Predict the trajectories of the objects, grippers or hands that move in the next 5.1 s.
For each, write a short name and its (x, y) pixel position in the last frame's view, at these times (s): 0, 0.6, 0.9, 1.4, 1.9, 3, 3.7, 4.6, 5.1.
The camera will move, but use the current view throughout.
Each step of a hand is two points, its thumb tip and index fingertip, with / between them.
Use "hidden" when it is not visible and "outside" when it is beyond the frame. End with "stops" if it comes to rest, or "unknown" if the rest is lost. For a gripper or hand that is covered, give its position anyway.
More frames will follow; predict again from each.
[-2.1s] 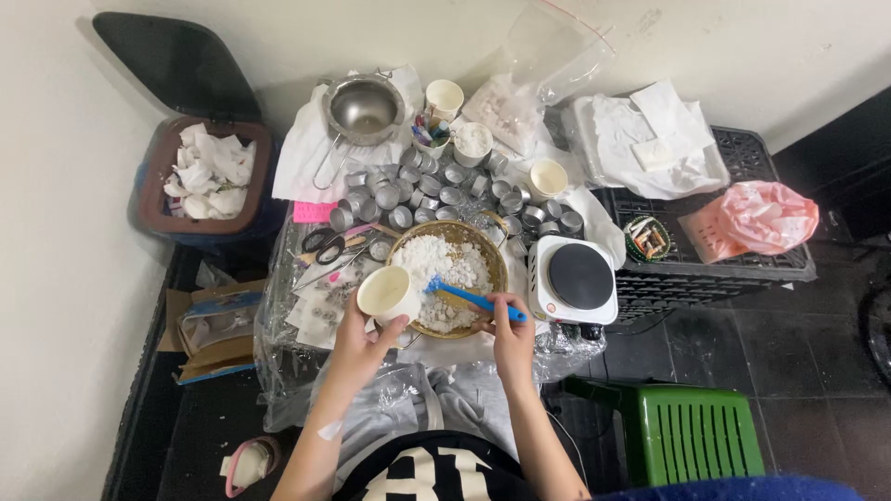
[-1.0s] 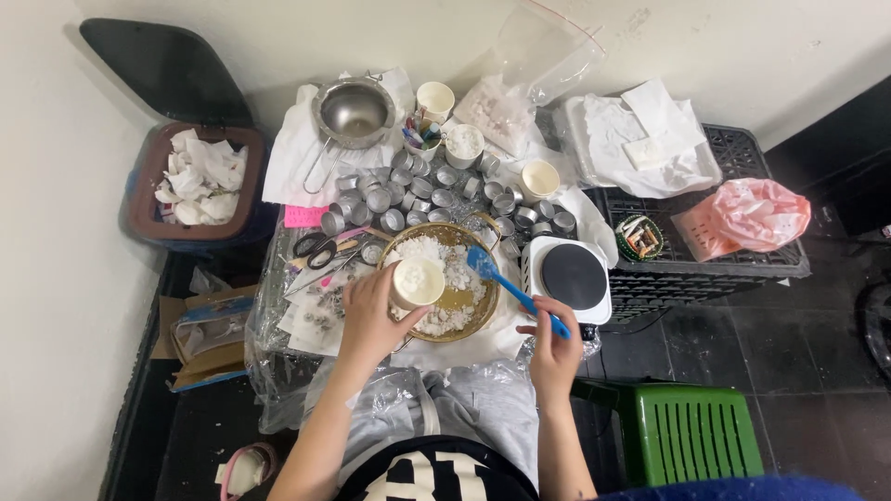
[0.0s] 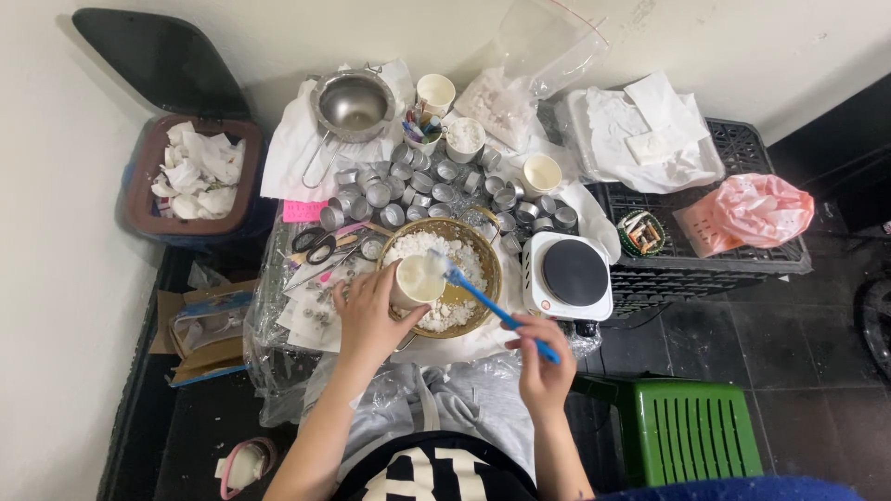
blue silicone spatula: (494, 308) (488, 281) (521, 276) (472, 329) (490, 308) (474, 321) (515, 299) (480, 297) (500, 299)
white paper cup: (418, 280) (402, 273) (392, 268) (385, 273) (390, 277) (384, 267) (408, 282) (383, 264) (390, 274)
left hand: (428, 311)/(396, 262) (422, 300)/(384, 257) (415, 293)/(372, 254) (410, 300)/(361, 263) (412, 304)/(366, 263) (406, 291)/(366, 252) (420, 312)/(385, 265) (403, 289)/(366, 249) (405, 299)/(368, 258)
right hand: (532, 331)/(525, 325) (504, 304)/(505, 294) (535, 271)/(535, 269) (504, 331)/(502, 333) (531, 324)/(524, 327) (515, 325)/(509, 327) (563, 325)/(554, 319) (509, 303)/(503, 301) (538, 309)/(528, 307)

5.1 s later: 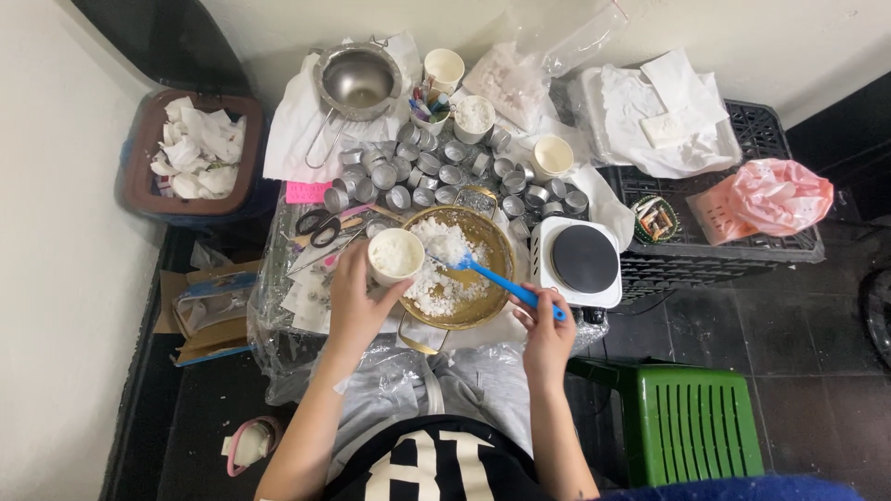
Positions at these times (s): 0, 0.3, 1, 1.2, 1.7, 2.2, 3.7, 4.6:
blue silicone spatula: (507, 284) (530, 291) (505, 263) (484, 272) (512, 282) (521, 288) (528, 290) (476, 294)
white paper cup: (395, 257) (431, 268) (397, 249) (394, 250) (398, 257) (432, 267) (436, 265) (392, 249)
left hand: (410, 283)/(373, 240) (444, 299)/(413, 247) (415, 277)/(383, 236) (409, 277)/(381, 238) (413, 286)/(370, 237) (442, 299)/(410, 246) (447, 297)/(414, 247) (410, 277)/(371, 235)
right hand: (546, 295)/(536, 292) (577, 312)/(567, 308) (538, 271)/(532, 268) (519, 272)/(510, 273) (568, 295)/(555, 296) (566, 315)/(562, 309) (578, 320)/(573, 312) (512, 306)/(502, 303)

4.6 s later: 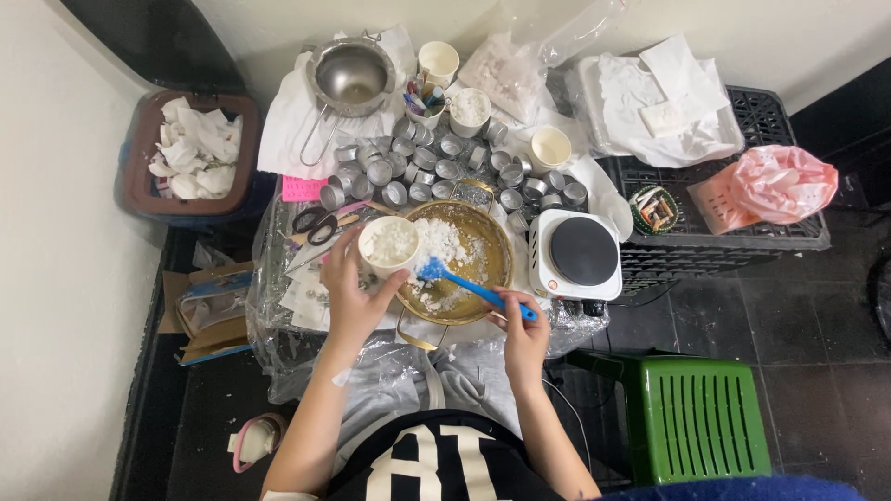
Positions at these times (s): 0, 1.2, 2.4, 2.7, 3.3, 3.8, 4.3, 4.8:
blue silicone spatula: (475, 288) (481, 276) (531, 273) (502, 259) (491, 276) (510, 284) (511, 296) (474, 285)
white paper cup: (388, 245) (389, 251) (429, 257) (399, 252) (392, 248) (432, 255) (405, 248) (380, 242)
left hand: (406, 272)/(366, 231) (406, 280)/(366, 238) (441, 288)/(408, 239) (411, 283)/(379, 239) (407, 279)/(371, 234) (442, 286)/(413, 235) (417, 278)/(384, 234) (397, 270)/(361, 227)
right hand: (511, 299)/(501, 297) (513, 281)/(505, 279) (572, 298)/(572, 289) (538, 267)/(537, 263) (532, 285)/(523, 279) (552, 309)/(549, 296) (557, 295)/(550, 290) (507, 290)/(492, 287)

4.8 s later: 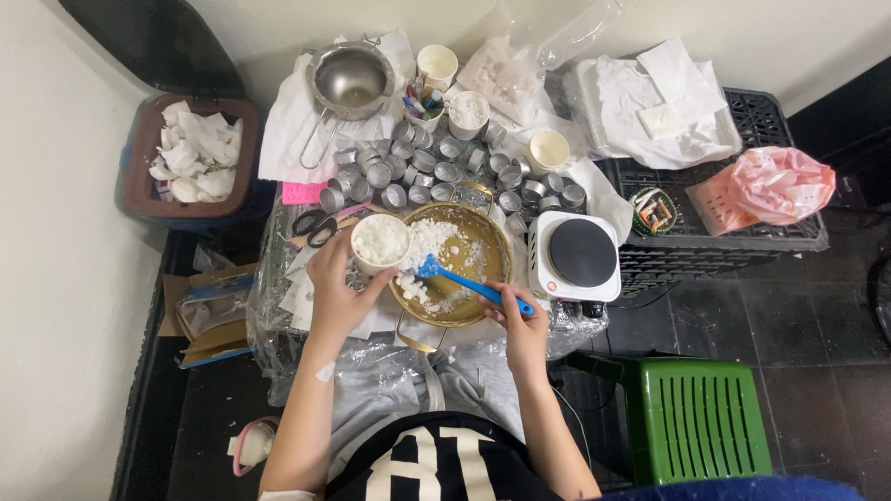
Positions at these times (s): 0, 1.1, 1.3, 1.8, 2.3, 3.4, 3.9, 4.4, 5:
blue silicone spatula: (473, 285) (525, 284) (518, 306) (471, 280) (485, 277) (523, 269) (477, 268) (503, 277) (509, 280)
white paper cup: (379, 242) (426, 257) (403, 247) (385, 244) (376, 243) (409, 247) (389, 245) (391, 244) (451, 248)
left hand: (396, 270)/(360, 228) (435, 289)/(406, 236) (417, 279)/(383, 232) (403, 274)/(362, 227) (394, 273)/(352, 229) (420, 276)/(387, 231) (405, 276)/(369, 227) (407, 273)/(370, 227) (462, 278)/(431, 228)
right hand: (506, 290)/(491, 287) (569, 314)/(560, 304) (563, 304)/(552, 301) (498, 288)/(492, 283) (521, 288)/(515, 283) (559, 280)/(567, 271) (505, 270)/(510, 270) (541, 292)/(545, 293) (538, 309)/(548, 307)

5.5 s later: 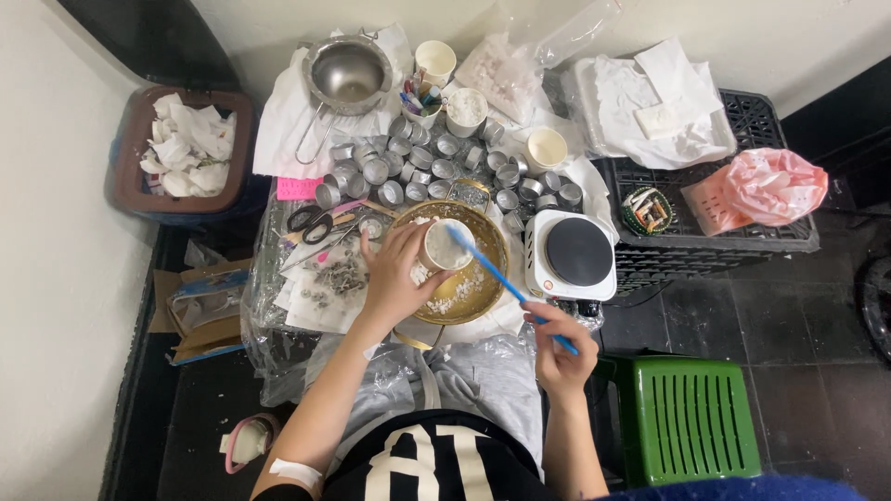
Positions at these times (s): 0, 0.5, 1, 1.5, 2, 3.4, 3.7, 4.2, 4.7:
blue silicone spatula: (510, 287) (535, 288) (470, 284) (492, 274) (511, 283) (484, 269) (521, 265) (541, 272) (482, 280)
white paper cup: (445, 246) (439, 243) (390, 231) (386, 232) (439, 246) (384, 235) (402, 240) (422, 248) (424, 256)
left hand: (455, 274)/(430, 222) (442, 273)/(421, 220) (407, 258)/(368, 209) (402, 259)/(364, 214) (450, 276)/(422, 223) (399, 264)/(361, 217) (414, 270)/(381, 223) (431, 278)/(399, 227) (433, 283)/(402, 233)
right hand: (543, 317)/(554, 319) (560, 323)/(569, 326) (495, 292)/(500, 289) (533, 292)/(535, 292) (548, 316)/(561, 316) (527, 281)/(532, 282) (574, 290)/(578, 289) (583, 304)/(599, 303) (527, 291)/(557, 278)

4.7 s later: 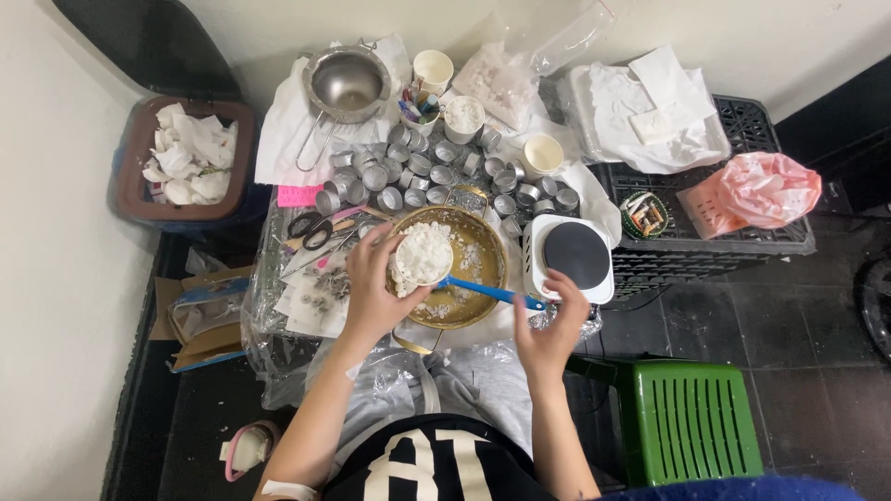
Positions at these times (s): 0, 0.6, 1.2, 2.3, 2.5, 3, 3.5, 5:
blue silicone spatula: (483, 289) (483, 289) (483, 289) (483, 289) (483, 289) (483, 289) (483, 289) (510, 232)
white paper cup: (422, 260) (441, 259) (554, 105) (523, 85) (527, 72) stops
white paper cup: (543, 154) (543, 154) hidden hidden hidden (538, 135) (539, 138) (392, 201)
left hand: (431, 287)/(400, 237) (439, 291)/(422, 242) (455, 176)/(461, 158) (482, 156)/(479, 134) (474, 149)/(477, 141) (503, 161)/(502, 142) (522, 166)/(522, 129) (412, 226)/(368, 178)
right hand: (524, 294)/(554, 281) (424, 288)/(471, 220) (524, 146)/(568, 85) (502, 139)/(539, 74) (516, 159)/(550, 96) (522, 149)/(546, 112) (522, 146)/(548, 114) (548, 232)/(551, 217)

